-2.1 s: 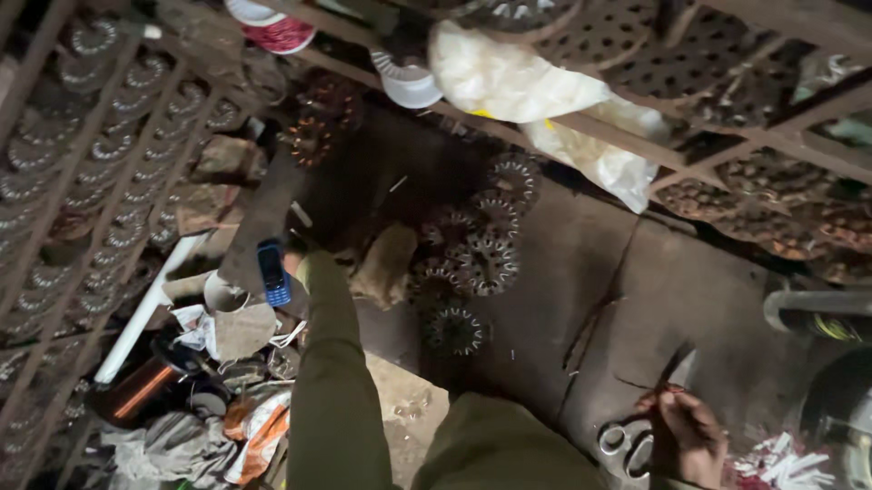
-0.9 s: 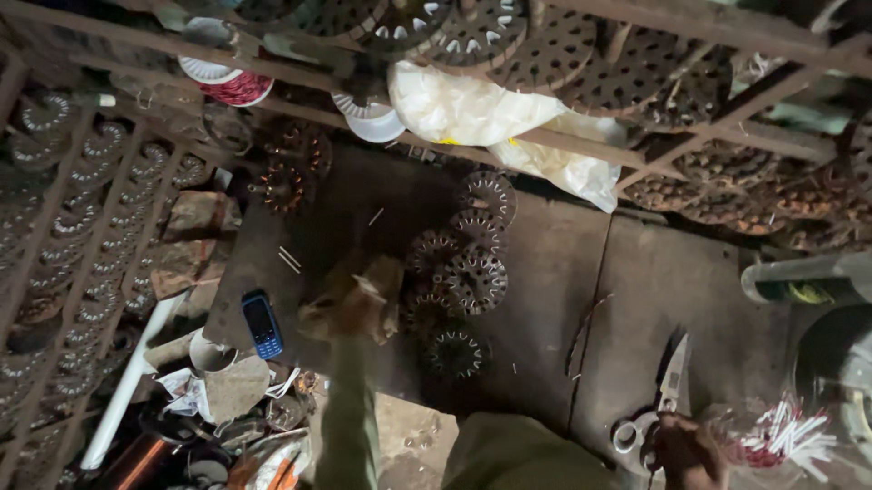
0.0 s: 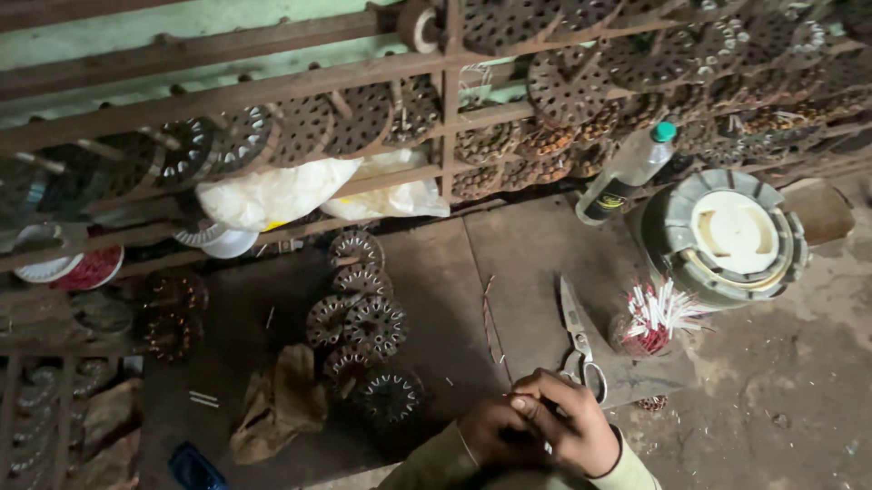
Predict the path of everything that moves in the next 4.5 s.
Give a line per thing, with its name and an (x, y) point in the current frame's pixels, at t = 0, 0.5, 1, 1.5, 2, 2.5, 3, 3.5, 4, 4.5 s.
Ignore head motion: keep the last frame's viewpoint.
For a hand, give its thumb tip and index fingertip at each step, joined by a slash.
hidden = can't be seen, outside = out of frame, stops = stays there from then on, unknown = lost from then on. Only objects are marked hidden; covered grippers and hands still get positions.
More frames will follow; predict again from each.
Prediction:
pair of thin red wires: hidden (546, 360) (544, 355) (535, 357) (543, 362) (564, 361) (563, 353) (566, 362) (725, 342) (700, 322)
pair of white insulating sleeves: (470, 359) (489, 327) (511, 321) (503, 325) (516, 331) (534, 326) (546, 334) (552, 343) (732, 328) (694, 309)
left hand: (543, 452)/(545, 437) (495, 341)/(477, 304) (513, 329)/(496, 289) (509, 332)/(488, 296) (523, 343)/(507, 299) (539, 338)/(523, 298) (551, 348)/(542, 317) (557, 361)/(551, 329) (520, 317)/(494, 281) (501, 315)/(489, 309)
right hand: (518, 403)/(516, 401) (554, 379)/(551, 366) (552, 370)/(556, 365) (542, 374)/(546, 365) (549, 371)/(556, 363) (575, 366)/(596, 338) (582, 363)/(597, 339) (572, 384)/(576, 353) (718, 360)/(732, 344) (685, 320)/(693, 307)

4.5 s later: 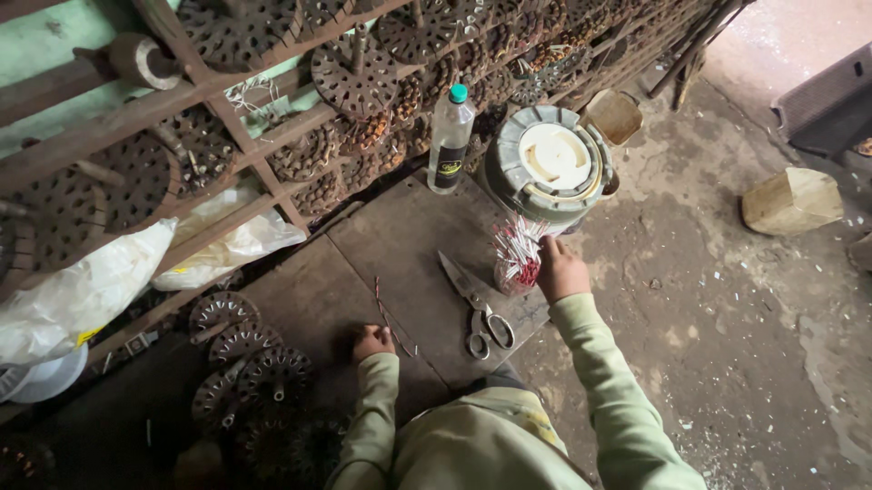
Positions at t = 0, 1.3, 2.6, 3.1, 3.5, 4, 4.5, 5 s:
pair of thin red wires: (387, 318) (339, 335) (419, 326) (422, 320) (412, 311) (350, 279) (374, 320) (346, 350)
pair of white insulating sleeves: outside outside hidden hidden hidden (334, 252) (362, 264) (352, 272)
left hand: (394, 308)/(380, 307) (371, 326)/(368, 316) unknown
right hand: (537, 244)/(538, 231) (386, 334)/(392, 325) (451, 345)/(446, 345) (442, 344)/(439, 345) (438, 330)/(432, 331) (404, 304)/(407, 304) (424, 318)/(430, 312) (418, 320)/(423, 316)

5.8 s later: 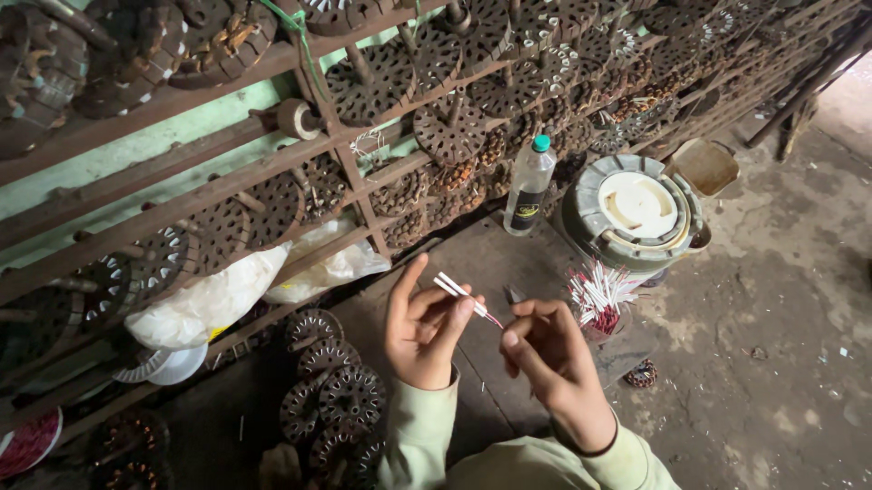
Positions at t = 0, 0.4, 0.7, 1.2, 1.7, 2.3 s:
pair of thin red wires: (499, 325) (505, 328) (510, 316) (528, 327) (639, 301) (622, 294)
pair of white insulating sleeves: (459, 294) (470, 294) (499, 299) (525, 321) (646, 287) (622, 279)
left hand: (472, 307)/(429, 259) (480, 307)/(443, 260) (503, 318)/(474, 266) (525, 336)/(518, 315) (490, 384)/(477, 338) (451, 406)/(440, 373)
right hand: (514, 338)/(516, 314) (518, 340)/(526, 312) (526, 337)/(529, 316) (523, 361)/(528, 338) (634, 318)/(643, 310) (615, 292)/(623, 288)

